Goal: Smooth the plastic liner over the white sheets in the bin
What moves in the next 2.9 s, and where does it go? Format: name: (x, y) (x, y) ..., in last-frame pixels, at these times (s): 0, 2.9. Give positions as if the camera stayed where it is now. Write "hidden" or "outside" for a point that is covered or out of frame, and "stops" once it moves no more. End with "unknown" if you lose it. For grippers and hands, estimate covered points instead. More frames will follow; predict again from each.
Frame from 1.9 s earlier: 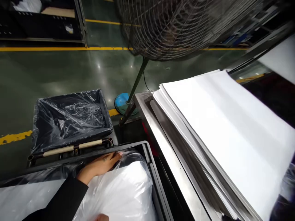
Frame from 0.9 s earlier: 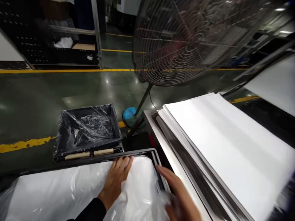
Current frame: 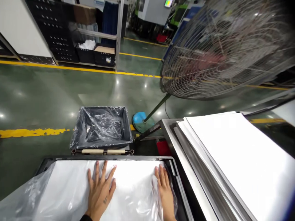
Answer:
clear plastic liner: (106, 192) outside

